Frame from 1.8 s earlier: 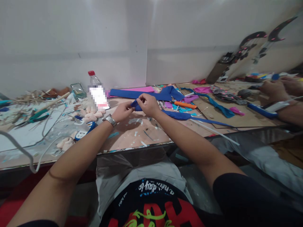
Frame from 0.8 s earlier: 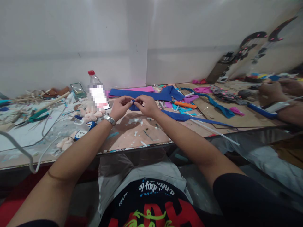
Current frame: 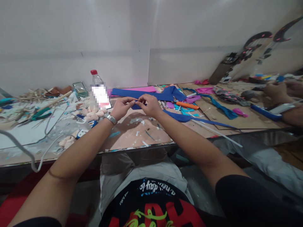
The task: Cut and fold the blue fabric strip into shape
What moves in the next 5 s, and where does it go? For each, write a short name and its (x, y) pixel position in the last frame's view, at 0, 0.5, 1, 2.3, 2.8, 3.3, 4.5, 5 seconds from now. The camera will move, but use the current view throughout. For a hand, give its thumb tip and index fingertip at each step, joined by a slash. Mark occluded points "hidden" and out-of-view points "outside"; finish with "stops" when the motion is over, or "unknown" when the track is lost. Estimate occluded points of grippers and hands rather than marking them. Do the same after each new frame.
left hand: (137, 101)/(137, 100) (136, 101)/(136, 100) (136, 101)/(137, 100) (135, 101)/(136, 102) (136, 101)/(135, 101) (137, 103)/(133, 102) (134, 99)/(130, 101) (132, 98)/(130, 101)
right hand: (135, 102)/(139, 103) (135, 101)/(138, 103) (136, 101)/(138, 102) (135, 102)/(138, 102) (136, 101)/(136, 99) (136, 99)/(139, 98) (136, 100)/(138, 98) (138, 97)/(140, 97)

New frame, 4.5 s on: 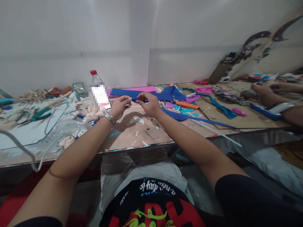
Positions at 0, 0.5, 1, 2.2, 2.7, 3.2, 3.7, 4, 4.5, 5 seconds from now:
blue fabric strip: (166, 112) (166, 112) (166, 112) (157, 113) (158, 112) (158, 109) (159, 103) (158, 104) (160, 106) (161, 107)
left hand: (134, 99)/(130, 101) (132, 98)/(130, 101) (137, 103)/(136, 100) (134, 102)/(134, 100) (139, 106)/(139, 105) (138, 105)/(139, 104) (133, 103)/(134, 102) (134, 104)/(135, 104) (136, 104)/(134, 102) (136, 110)/(136, 112)
right hand: (135, 100)/(137, 98) (137, 97)/(140, 97) (135, 100)/(138, 101) (108, 192)/(112, 192) unknown

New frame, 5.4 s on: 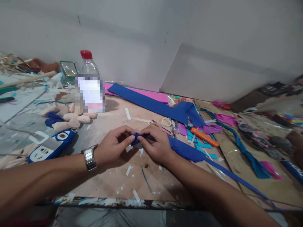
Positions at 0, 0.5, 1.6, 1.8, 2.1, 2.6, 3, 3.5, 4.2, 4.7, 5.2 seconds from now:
blue fabric strip: (172, 143) (171, 144) (172, 146) (172, 146) (172, 146) (173, 147) (172, 146) (172, 146) (172, 147) (172, 147) (153, 143)
left hand: (136, 136)/(136, 137) (135, 136)/(138, 141) (138, 139)/(138, 140) (138, 140)/(138, 142) (139, 143)/(138, 139) (136, 137)/(139, 137) stops
right hand: (138, 137)/(139, 136) (135, 142)/(135, 135) (134, 143)/(136, 138) (135, 143)/(137, 139) (136, 142)/(135, 138) (136, 141)/(136, 136) (135, 143)/(133, 136) (135, 143)/(137, 137) (134, 144)/(137, 139) (133, 144)/(135, 139) (138, 140)/(139, 136)

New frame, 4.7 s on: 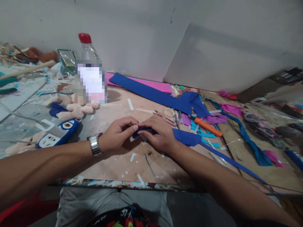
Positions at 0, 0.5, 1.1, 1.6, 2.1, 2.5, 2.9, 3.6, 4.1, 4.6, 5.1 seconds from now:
blue fabric strip: (176, 134) (157, 131) (151, 122) (154, 130) (154, 132) (153, 133) (155, 132) (154, 130) (153, 131) (153, 130) (151, 129)
left hand: (140, 126)/(141, 131) (140, 126)/(141, 126) (141, 125)/(134, 128) (140, 132)/(140, 125) (140, 131)/(139, 128) (137, 128)/(138, 127) (138, 129)/(140, 128) (140, 131)/(142, 126) (138, 125)/(138, 123) (139, 126)/(138, 125) (139, 125)/(137, 122)
right hand: (137, 132)/(139, 128) (142, 129)/(143, 124) (149, 124)/(151, 121) (139, 131)/(141, 126) (137, 136)/(140, 129) (137, 135)/(139, 130) (138, 133)/(143, 129) (139, 131)/(144, 128) (137, 131)/(142, 127) (140, 129)/(142, 127) (143, 126)/(140, 123)

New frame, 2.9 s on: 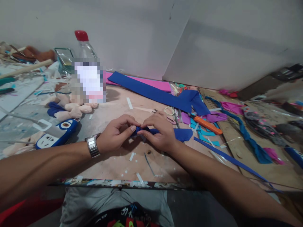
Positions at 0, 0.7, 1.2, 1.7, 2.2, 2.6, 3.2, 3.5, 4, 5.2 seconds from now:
blue fabric strip: (154, 131) (153, 129) (152, 130) (152, 129) (150, 128) (140, 123) (148, 128) (150, 129) stops
left hand: (137, 128)/(139, 127) (139, 130)/(141, 125) (137, 124)/(137, 122) (138, 125)/(137, 124) (139, 124)/(136, 121) (138, 121)/(136, 119) (138, 123)/(136, 121) (138, 124)/(137, 122) (140, 127)/(139, 123) (138, 126)/(140, 118)
right hand: (137, 132)/(142, 128) (138, 130)/(143, 127) (137, 130)/(141, 126) (139, 128)/(141, 126) (142, 125)/(139, 122) (145, 122)/(139, 121) (139, 126)/(139, 124) stops

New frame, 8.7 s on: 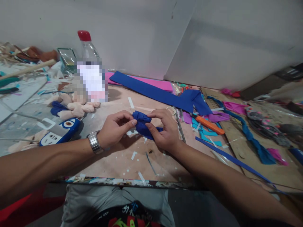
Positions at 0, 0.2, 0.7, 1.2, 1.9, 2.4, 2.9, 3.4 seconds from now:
blue fabric strip: (143, 125) (145, 126) (144, 126) (149, 129) (142, 131) (142, 133) (142, 134) (145, 124)
left hand: (138, 121)/(134, 124) (138, 122)/(134, 125) (139, 125)/(135, 117) (140, 125)/(138, 119) (140, 123)/(139, 120) (142, 127)/(140, 123) (141, 125)/(140, 118) (138, 117)/(131, 120)
right hand: (147, 123)/(148, 118) (151, 121)/(149, 116) (143, 125)/(143, 119) (139, 131)/(139, 123) (142, 126)/(144, 127) (144, 128)/(144, 129) (142, 128)/(136, 123) (147, 120)/(148, 116)

